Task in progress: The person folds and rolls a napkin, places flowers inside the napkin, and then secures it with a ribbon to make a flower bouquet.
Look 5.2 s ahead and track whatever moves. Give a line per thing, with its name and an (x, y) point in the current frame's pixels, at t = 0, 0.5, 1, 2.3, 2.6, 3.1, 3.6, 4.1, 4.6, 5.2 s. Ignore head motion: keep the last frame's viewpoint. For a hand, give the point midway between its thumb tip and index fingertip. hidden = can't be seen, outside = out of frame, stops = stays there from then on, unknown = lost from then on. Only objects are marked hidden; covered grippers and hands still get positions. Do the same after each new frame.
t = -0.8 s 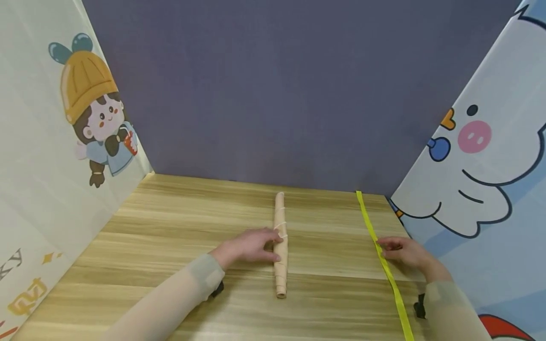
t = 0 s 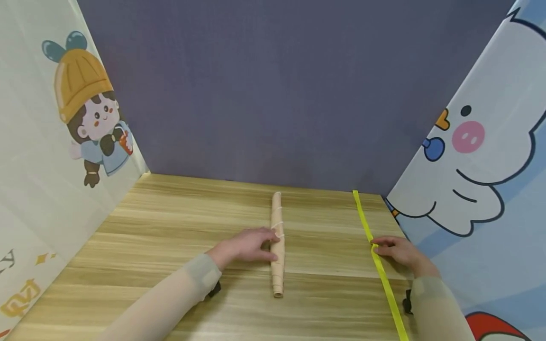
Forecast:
yellow ribbon: (375, 254) (374, 253) (370, 252) (322, 225) (311, 221) (293, 216) (293, 218) (291, 223) (289, 220) (284, 226)
left hand: (280, 252) (280, 252) (280, 252) (284, 242) (286, 239) (296, 234) (288, 227) (281, 224) (278, 222) (266, 224)
right hand: (378, 247) (377, 246) (375, 245) (322, 218) (311, 216) (297, 212) (300, 216) (300, 229) (297, 228) (303, 235)

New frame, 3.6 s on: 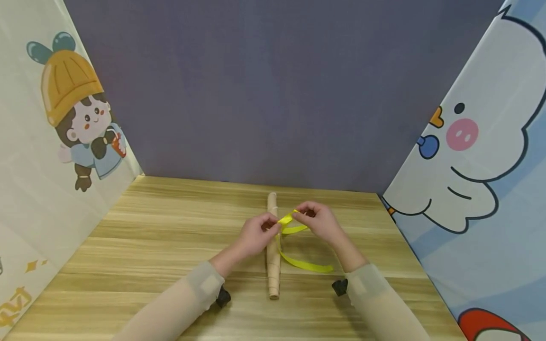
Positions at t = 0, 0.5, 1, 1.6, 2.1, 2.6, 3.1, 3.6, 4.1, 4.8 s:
yellow ribbon: (285, 220) (283, 225) (281, 222) (274, 227) (275, 230) (273, 227) (274, 224) (273, 220) (274, 208) (272, 189)
left hand: (283, 227) (277, 225) (273, 223) (261, 225) (255, 228) (255, 224) (258, 221) (258, 216) (260, 206) (263, 194)
right hand: (295, 216) (295, 230) (293, 228) (299, 236) (302, 237) (299, 234) (294, 229) (293, 226) (294, 213) (285, 199)

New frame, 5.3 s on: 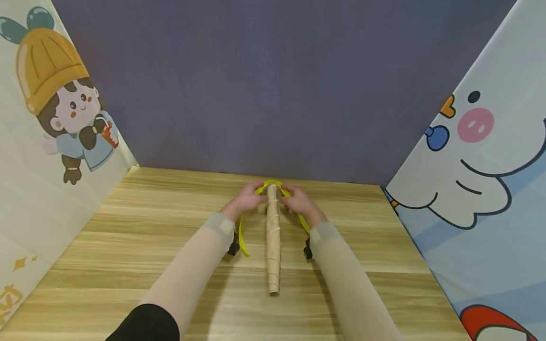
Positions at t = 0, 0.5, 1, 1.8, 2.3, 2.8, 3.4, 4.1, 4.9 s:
yellow ribbon: (272, 182) (267, 188) (266, 197) (267, 194) (266, 194) (279, 203) (267, 202) (281, 207) (282, 209)
left hand: (267, 190) (268, 192) (270, 201) (273, 208) (274, 215) (271, 216) (272, 219) (275, 219) (275, 226)
right hand: (283, 192) (281, 195) (280, 201) (277, 210) (277, 214) (279, 217) (281, 219) (280, 222) (280, 228)

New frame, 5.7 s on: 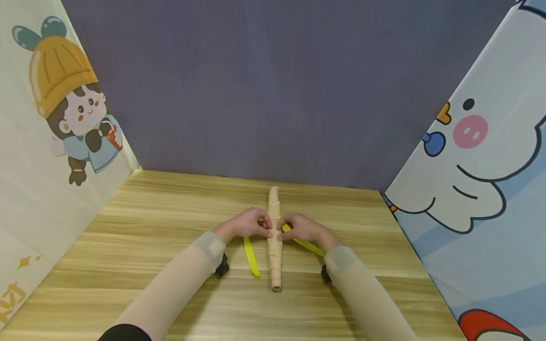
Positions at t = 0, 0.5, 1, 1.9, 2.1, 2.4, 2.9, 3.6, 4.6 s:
yellow ribbon: (282, 224) (281, 223) (282, 224) (283, 229) (283, 228) (284, 230) (284, 236) (282, 234) (267, 232)
left hand: (273, 234) (274, 236) (274, 237) (273, 242) (273, 244) (272, 245) (272, 249) stops
right hand: (280, 236) (280, 238) (280, 240) (280, 243) (280, 245) (280, 247) (280, 252) (280, 255) (283, 258)

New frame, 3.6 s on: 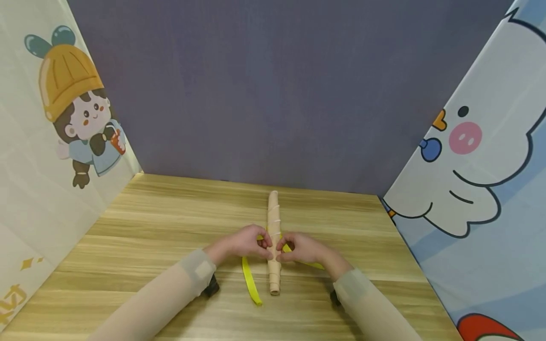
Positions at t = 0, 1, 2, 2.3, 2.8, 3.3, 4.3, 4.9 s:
yellow ribbon: (282, 237) (267, 235) stops
left hand: (272, 255) (270, 256) (246, 228) (241, 228) (237, 226) (236, 226) (239, 229) (245, 229)
right hand: (279, 257) (283, 261) (309, 240) (313, 238) stops

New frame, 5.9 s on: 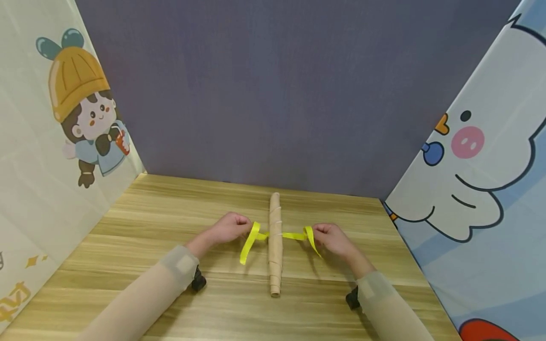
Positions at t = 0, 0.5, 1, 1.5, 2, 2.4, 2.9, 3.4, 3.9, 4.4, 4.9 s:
yellow ribbon: (267, 236) (267, 235) (283, 235) (284, 235) (283, 234) (283, 234) (284, 232) (284, 228) (282, 224) stops
left hand: (256, 233) (262, 228) (265, 226) (267, 225) (267, 222) (266, 219) (271, 216) (275, 215) (279, 218) stops
right hand: (313, 237) (308, 235) (305, 232) (306, 231) (307, 228) (304, 225) (295, 218) (290, 215) (283, 212) stops

